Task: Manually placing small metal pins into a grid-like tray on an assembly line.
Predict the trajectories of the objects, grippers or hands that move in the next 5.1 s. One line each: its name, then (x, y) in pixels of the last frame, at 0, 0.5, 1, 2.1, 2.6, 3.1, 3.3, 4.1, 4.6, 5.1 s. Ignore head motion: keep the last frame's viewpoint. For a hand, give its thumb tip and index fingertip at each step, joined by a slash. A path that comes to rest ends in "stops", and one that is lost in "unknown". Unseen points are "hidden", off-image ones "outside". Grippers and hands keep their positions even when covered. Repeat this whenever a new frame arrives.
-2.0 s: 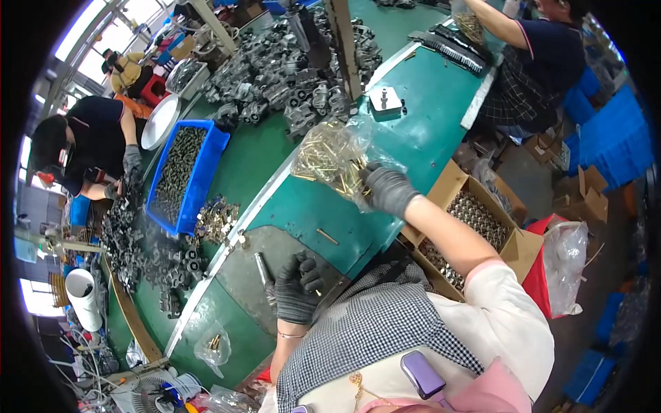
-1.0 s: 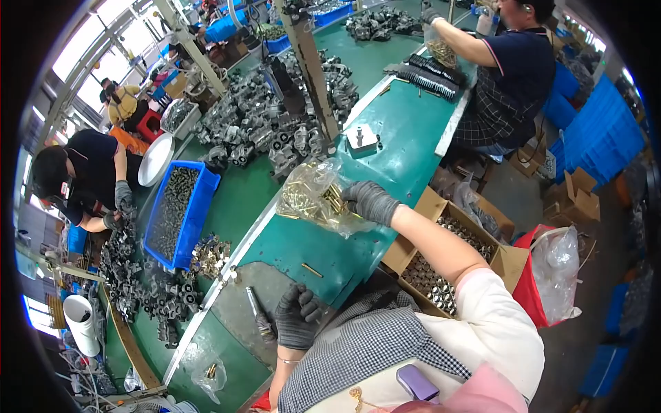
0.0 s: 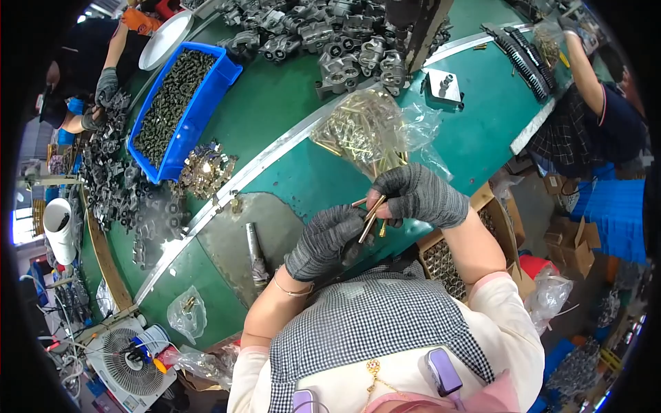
clear plastic bag of brass pins: (370, 129) (370, 129) (370, 129) (370, 129) (370, 129) (370, 129) (370, 129) (377, 137) (368, 141) (377, 151)
bunch of brass pins: (372, 215) (360, 218) (343, 233) (334, 236) (320, 231) (335, 247) (345, 254) (356, 241) (352, 240) (348, 244)
left hand: (364, 229)/(368, 231) (334, 234)/(340, 222) (333, 227)/(341, 241) (324, 232)/(340, 233) (316, 224)/(329, 215) (336, 232)/(345, 224) (346, 242)/(359, 229) (358, 237)/(367, 217) (353, 233)/(363, 217) (353, 235)/(363, 222)
right hand: (379, 215)/(370, 206) (376, 209)/(374, 191) (349, 232)/(344, 215) (350, 219)/(346, 205) (339, 230)/(332, 220) (354, 242)/(344, 228) (379, 220)/(374, 206) (400, 179)/(399, 158) (355, 129)/(354, 112) (363, 177)/(354, 151)

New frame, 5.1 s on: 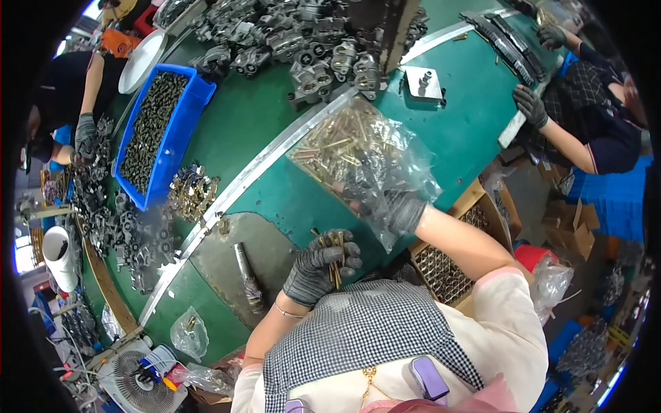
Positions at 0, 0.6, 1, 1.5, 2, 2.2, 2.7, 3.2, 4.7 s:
clear plastic bag of brass pins: (356, 160) (328, 146) (326, 144) (328, 146) (335, 145) stops
bunch of brass pins: (335, 258) (322, 257) (322, 255) (332, 264) (345, 257) (346, 261) (345, 265) (347, 273) (316, 241)
left hand: (338, 250)/(348, 234) (327, 248)/(337, 233) (325, 245)/(335, 231) (336, 252)/(346, 238) (344, 251)/(363, 231) (345, 252)/(367, 230) (315, 240)/(368, 234) (311, 245)/(367, 243) (297, 220)/(322, 202)
right hand: (346, 187)/(334, 161) (341, 192)/(325, 167) (322, 127)/(328, 119) (316, 133)/(313, 124) (367, 214)/(364, 213) (364, 221)/(360, 216) (369, 280)/(356, 219) (369, 280)/(360, 220) (368, 240)/(363, 218)

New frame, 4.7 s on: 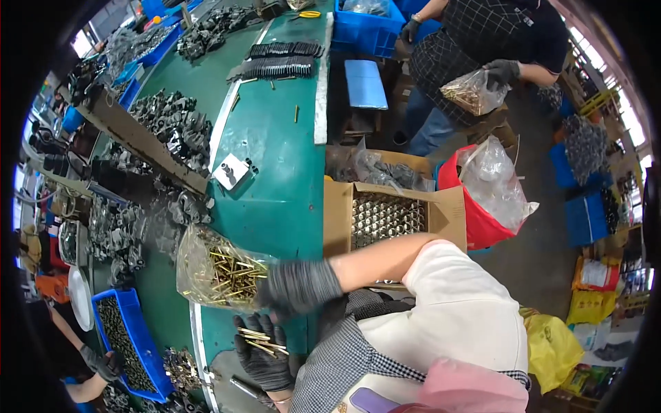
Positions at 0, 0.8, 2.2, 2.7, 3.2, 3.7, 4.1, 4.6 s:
left hand: (237, 339)/(239, 315) (238, 347)/(228, 330) (238, 345)/(250, 320) (230, 351)/(254, 313) (225, 361)/(252, 315) (225, 359)/(251, 317) (226, 357)/(257, 314) (228, 353)/(257, 313)
right hand: (280, 316)/(264, 305) (288, 360)/(279, 353) (243, 254)/(234, 247) (278, 338)/(234, 317) (288, 344)/(231, 319) (290, 343)/(232, 324) (291, 342)/(231, 323) (295, 339)/(232, 316)

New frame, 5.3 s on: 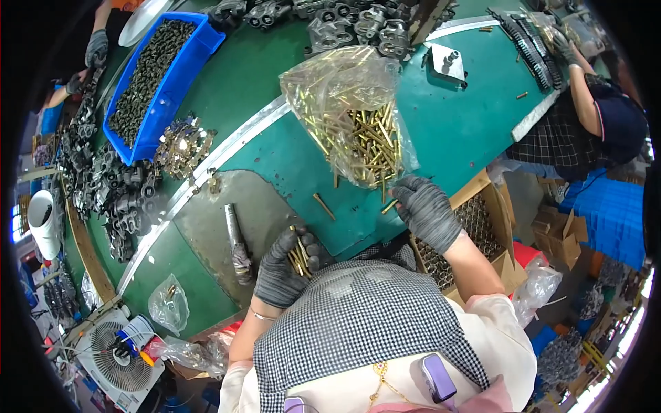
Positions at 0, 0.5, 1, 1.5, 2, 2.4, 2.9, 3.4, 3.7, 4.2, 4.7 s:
bunch of brass pins: (299, 256) (290, 263) (288, 261) (305, 257) (322, 261) (325, 262) (322, 262) (324, 262) (323, 263) (332, 268) (351, 253)
pair of brass pins: hidden hidden hidden (291, 244) (316, 249) (323, 247) (325, 245) (329, 244) (327, 247) (401, 271) outside
left hand: (293, 234)/(306, 230) (281, 246)/(293, 235) (284, 248)/(291, 227) (295, 237)/(318, 214) (310, 242)/(343, 211) (309, 240)/(350, 212) (306, 239)/(350, 208) (308, 240)/(354, 207) (313, 241)/(355, 207) (327, 241)/(345, 234) (409, 270)/(411, 236)
right hand: (399, 208)/(394, 189) (341, 204)/(337, 184) (351, 214)/(319, 179) (336, 243)/(306, 186) (357, 253)/(326, 197) (358, 258)/(334, 191) (362, 258)/(337, 191) (361, 259)/(337, 191) (357, 257)/(338, 192) (370, 263)/(460, 132) (374, 300)/(551, 220)

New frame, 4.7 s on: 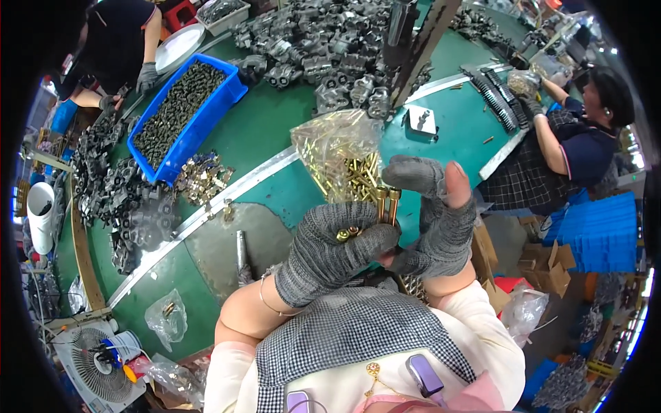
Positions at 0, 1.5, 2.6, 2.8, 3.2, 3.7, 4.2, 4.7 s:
bunch of brass pins: (348, 234) (307, 248) (318, 258) (300, 270) (279, 279) (298, 265) hidden hidden
pair of brass pins: (387, 209) hidden (459, 131) stops
left hand: (388, 241)/(388, 225) (308, 237)/(316, 229) (296, 233)/(324, 228) (279, 250)/(298, 243) (266, 261)/(278, 252) (290, 250)/(300, 238) (282, 215)/(277, 214) (284, 224)/(281, 217)
right hand: (365, 268)/(443, 164) (450, 139)/(466, 127) (330, 282)/(319, 236) (334, 270)/(326, 224) (333, 237)/(333, 223) (335, 213)/(348, 212) (338, 219)/(352, 214) (333, 244)/(340, 239)

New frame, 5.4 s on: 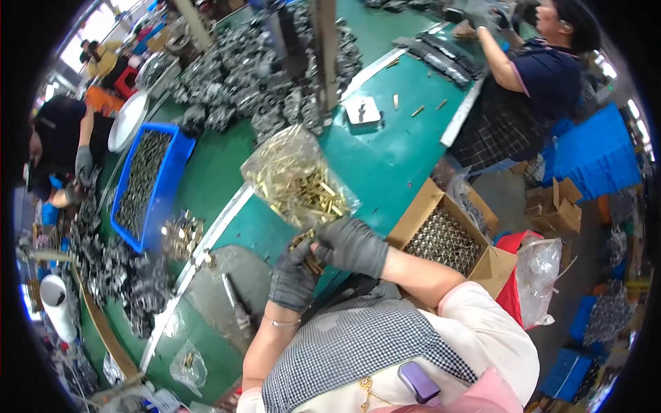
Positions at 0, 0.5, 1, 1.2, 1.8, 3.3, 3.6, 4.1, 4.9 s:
bunch of brass pins: (308, 254) (310, 256) (307, 267) (304, 266) (307, 272) (312, 274) (303, 263) (295, 257) (295, 260)
single brass pin: hidden (299, 244) (286, 254) (279, 255) (288, 255) (346, 189) (349, 175) (356, 147) (356, 147)
left hand: (305, 243)/(312, 230) (301, 254)/(325, 221) (290, 269)/(324, 229) (287, 269)/(321, 228) (276, 272)/(325, 235) (279, 255)/(325, 239) (270, 247)/(305, 230) (255, 250)/(286, 222) (249, 252)/(287, 220)
right hand: (315, 248)/(325, 243) (335, 275)/(315, 215) (338, 276)/(310, 220) (336, 280)/(312, 219) (341, 280)/(317, 220) (362, 211)/(364, 160) (375, 175)/(375, 142) (329, 293)/(337, 274) (317, 291)/(318, 276)

